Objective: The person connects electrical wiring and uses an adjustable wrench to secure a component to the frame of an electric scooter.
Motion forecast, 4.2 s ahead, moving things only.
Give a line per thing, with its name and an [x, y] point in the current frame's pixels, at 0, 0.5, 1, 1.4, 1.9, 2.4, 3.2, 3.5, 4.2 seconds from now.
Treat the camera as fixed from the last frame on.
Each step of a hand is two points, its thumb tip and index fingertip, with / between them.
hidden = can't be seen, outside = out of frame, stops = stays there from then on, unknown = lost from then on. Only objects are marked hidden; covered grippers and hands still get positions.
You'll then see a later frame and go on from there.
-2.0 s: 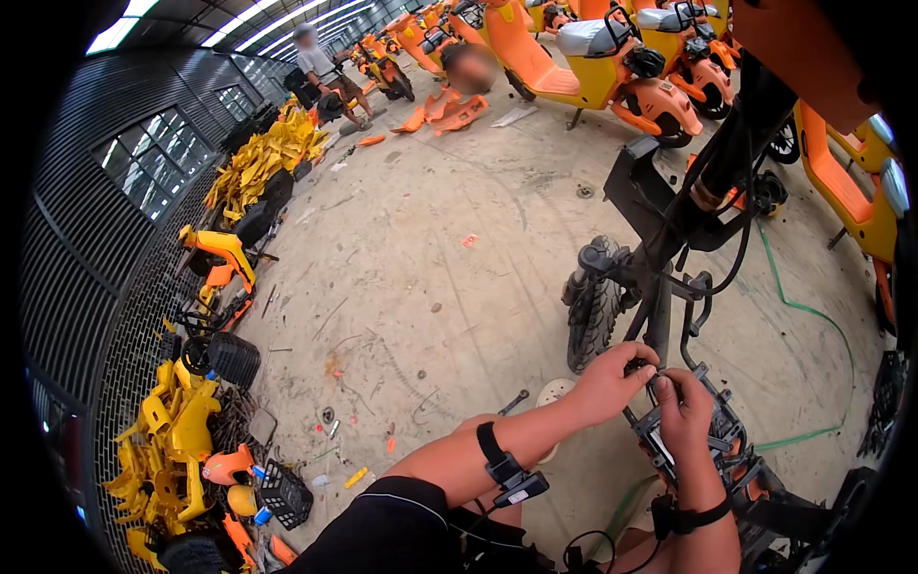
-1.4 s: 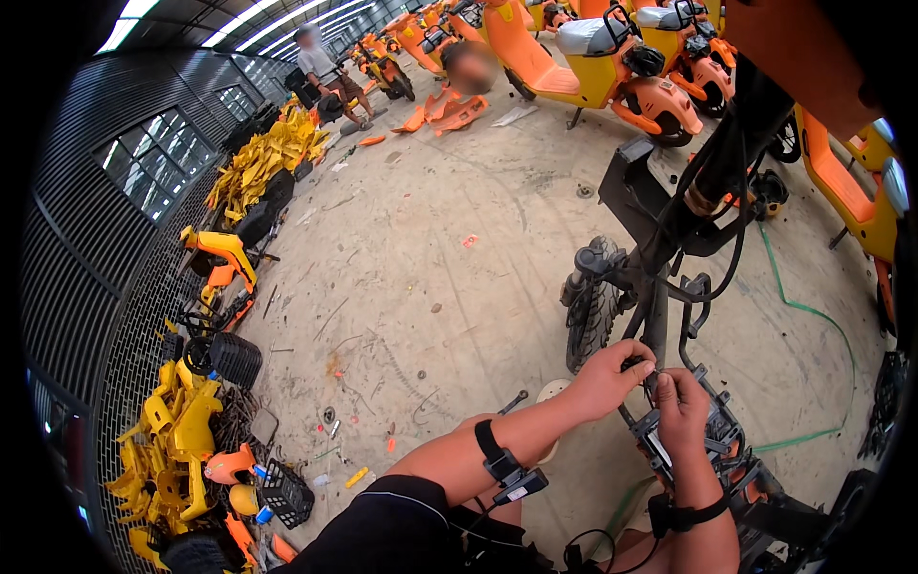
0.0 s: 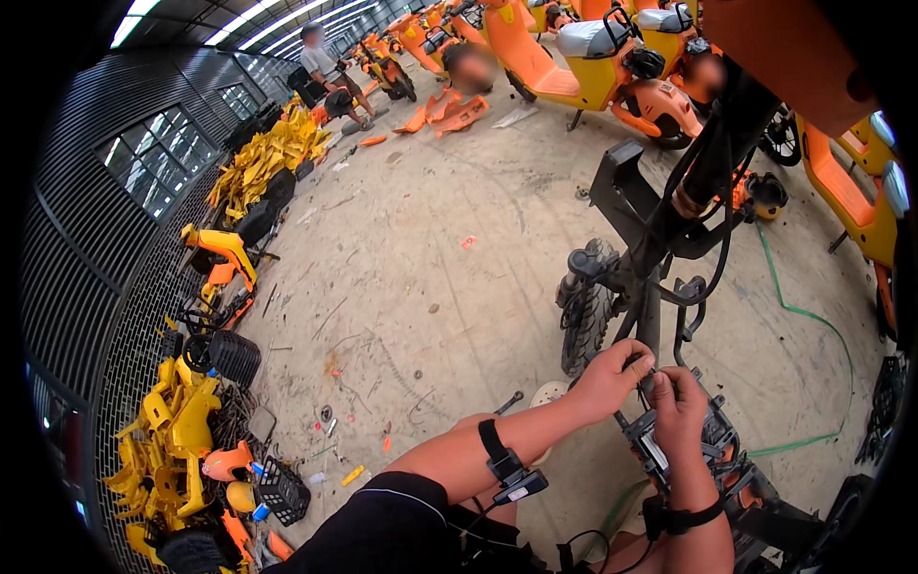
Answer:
left hand: [650, 359]/[648, 359] [649, 363]/[645, 361] [654, 366]/[648, 366] [654, 367]/[645, 373] [655, 373]/[644, 373] [656, 376]/[646, 374] [656, 378]/[648, 376] [658, 379]/[649, 376] [662, 372]/[653, 370]
right hand: [656, 378]/[657, 378] [655, 378]/[654, 380] [658, 380]/[656, 381] [661, 379]/[659, 380] [663, 381]/[659, 388] [670, 376]/[657, 394] [677, 372]/[659, 391] [677, 372]/[659, 392] [678, 373]/[666, 396]

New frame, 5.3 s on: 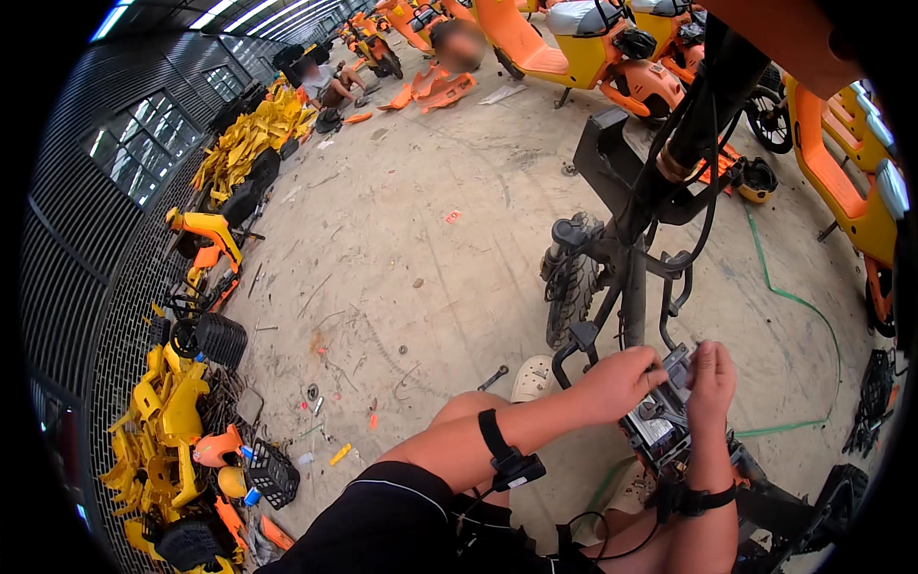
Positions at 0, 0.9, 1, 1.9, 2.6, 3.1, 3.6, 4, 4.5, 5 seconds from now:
dark metal bolt: [690, 354] hidden hidden [702, 493] [713, 375] stops
left hand: [662, 373]/[651, 369] [650, 330]/[645, 353] [663, 342]/[652, 363] [623, 373]/[619, 364] [641, 387]/[632, 381] [655, 394]/[644, 393] [661, 407]/[648, 404] [658, 405]/[645, 401] stops
right hand: [707, 343]/[692, 361] [714, 413]/[716, 413] [696, 428]/[704, 431] [737, 448]/[740, 448] [729, 365]/[732, 373] [723, 370]/[730, 375] [715, 368]/[724, 373] [715, 370]/[724, 375] [714, 376]/[723, 376] [716, 379]/[725, 374]

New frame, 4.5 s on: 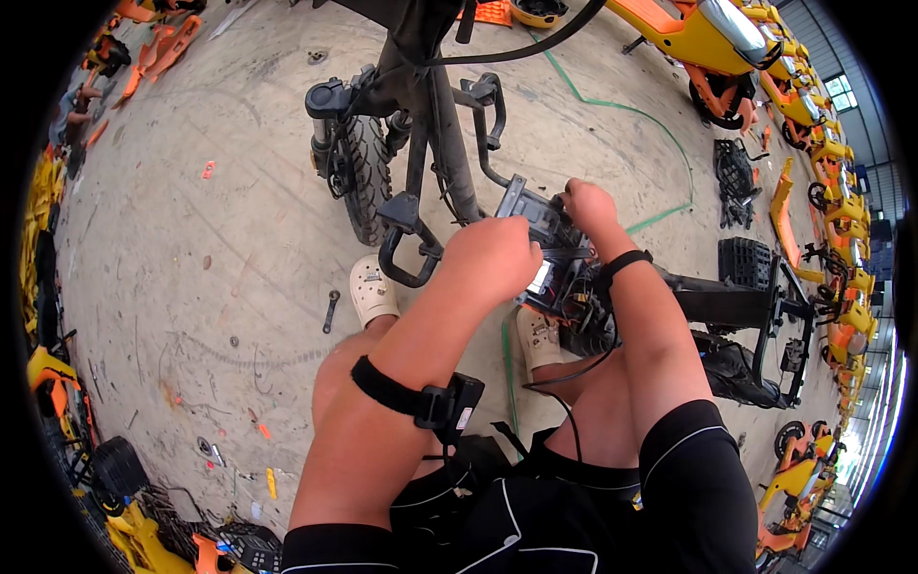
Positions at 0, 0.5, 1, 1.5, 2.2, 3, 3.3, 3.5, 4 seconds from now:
adjustable wrench: [558, 253] [558, 253] [558, 253] [537, 257] [587, 187] [641, 230] [628, 235] [622, 229] [627, 223]
dark metal bolt: [562, 197] [565, 197] [565, 197] [568, 198] [565, 195] [624, 215] [632, 213] [625, 204] [622, 216]
small dark nuts and fasteners: hidden hidden hidden hidden hidden [492, 207] [442, 184] [443, 183] hidden
left hand: [532, 250]/[513, 248] [530, 249]/[510, 249] [532, 248]/[512, 248] [521, 239]/[503, 236] [519, 236]/[501, 236] [504, 178]/[517, 171] [441, 145]/[465, 137] [437, 137]/[456, 137] [518, 202]/[509, 202]
right hand: [563, 198]/[572, 194] [568, 200]/[574, 192] [573, 194]/[570, 172] [525, 267]/[533, 246] [563, 187]/[583, 193] [582, 187]/[581, 203] [561, 196]/[561, 207] [553, 187]/[553, 196] [540, 201]/[541, 206]

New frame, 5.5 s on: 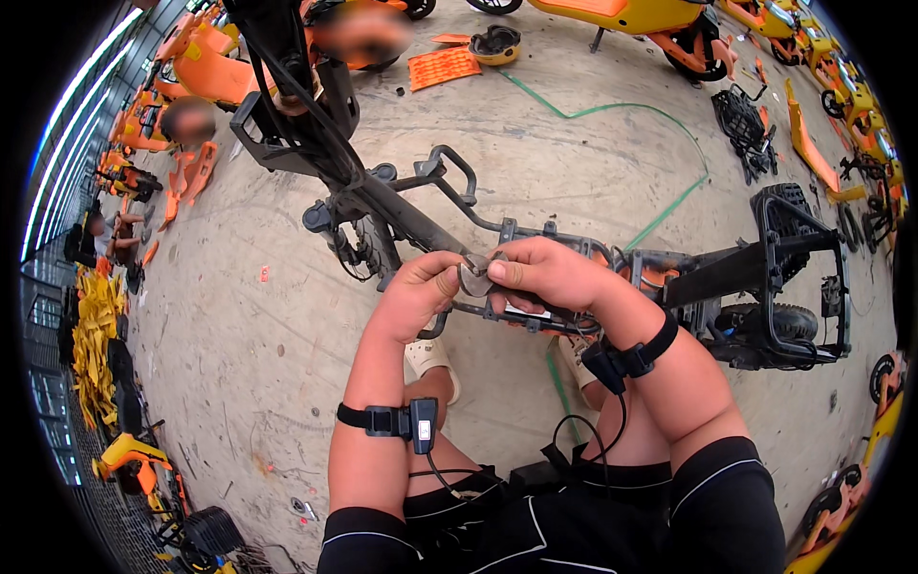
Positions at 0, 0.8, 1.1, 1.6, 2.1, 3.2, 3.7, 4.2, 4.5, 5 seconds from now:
right hand: [488, 266]/[494, 294] [492, 281]/[491, 296] [490, 276]/[492, 300] [493, 272]/[500, 296] [500, 273]/[487, 269] [501, 280]/[477, 253] [498, 284]/[467, 238] [489, 283]/[469, 250] [493, 271]/[471, 244] [496, 268]/[475, 251]

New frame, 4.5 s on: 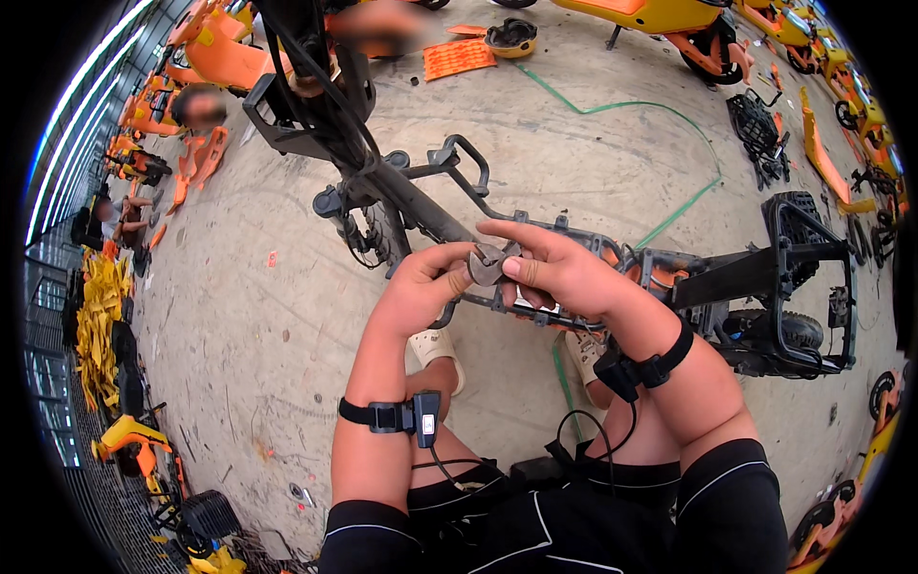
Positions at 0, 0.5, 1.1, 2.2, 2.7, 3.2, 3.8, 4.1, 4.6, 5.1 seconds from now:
adjustable wrench: [518, 281] [523, 280] [523, 280] [522, 283] [532, 287] [531, 286] [547, 276] [563, 215] [581, 204] [590, 201]
dark metal bolt: [478, 254] [481, 247] [481, 247] [479, 245] [489, 240] [488, 242] [506, 241] [540, 216] [566, 209] [575, 210]
left hand: [476, 269]/[480, 253] [468, 266]/[478, 244] [468, 270]/[475, 244] [476, 268]/[479, 247] [481, 262]/[483, 239] [478, 262]/[484, 239] [499, 258]/[499, 239] [505, 246]/[504, 239] [493, 224]/[493, 223] [490, 228]/[491, 229]
right hand: [504, 262]/[482, 235] [508, 259]/[486, 241] [509, 264]/[487, 241] [512, 263]/[486, 241] [519, 248]/[487, 236] [516, 252]/[487, 241] [514, 246]/[512, 227] [546, 219]/[555, 191] [567, 207]/[578, 195] [575, 205]/[585, 197]

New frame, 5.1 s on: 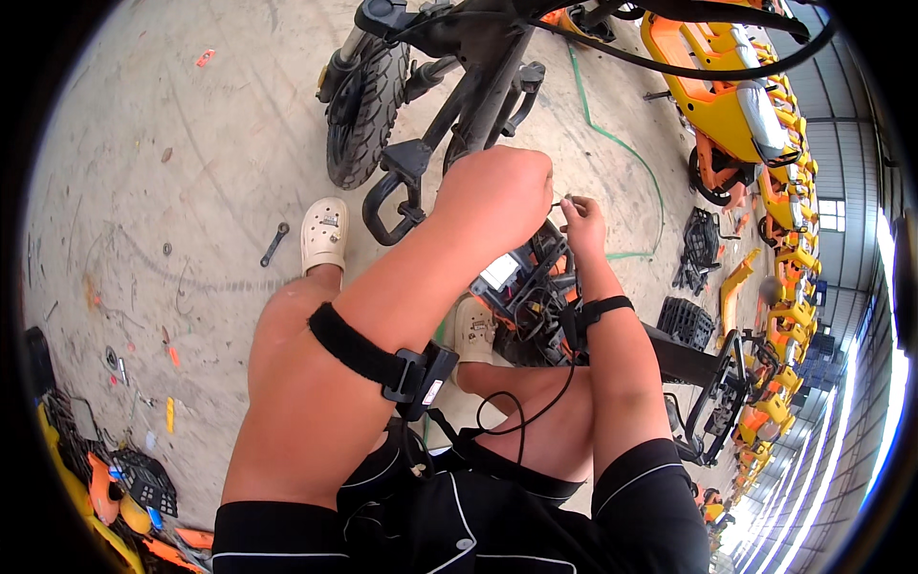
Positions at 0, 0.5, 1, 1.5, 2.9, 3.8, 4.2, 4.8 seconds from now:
left hand: [544, 185]/[534, 182] [539, 183]/[528, 181] [542, 181]/[531, 183] [535, 170]/[525, 174] [535, 164]/[525, 166] [524, 143]/[519, 152] [527, 145]/[516, 156] [517, 143]/[506, 155]

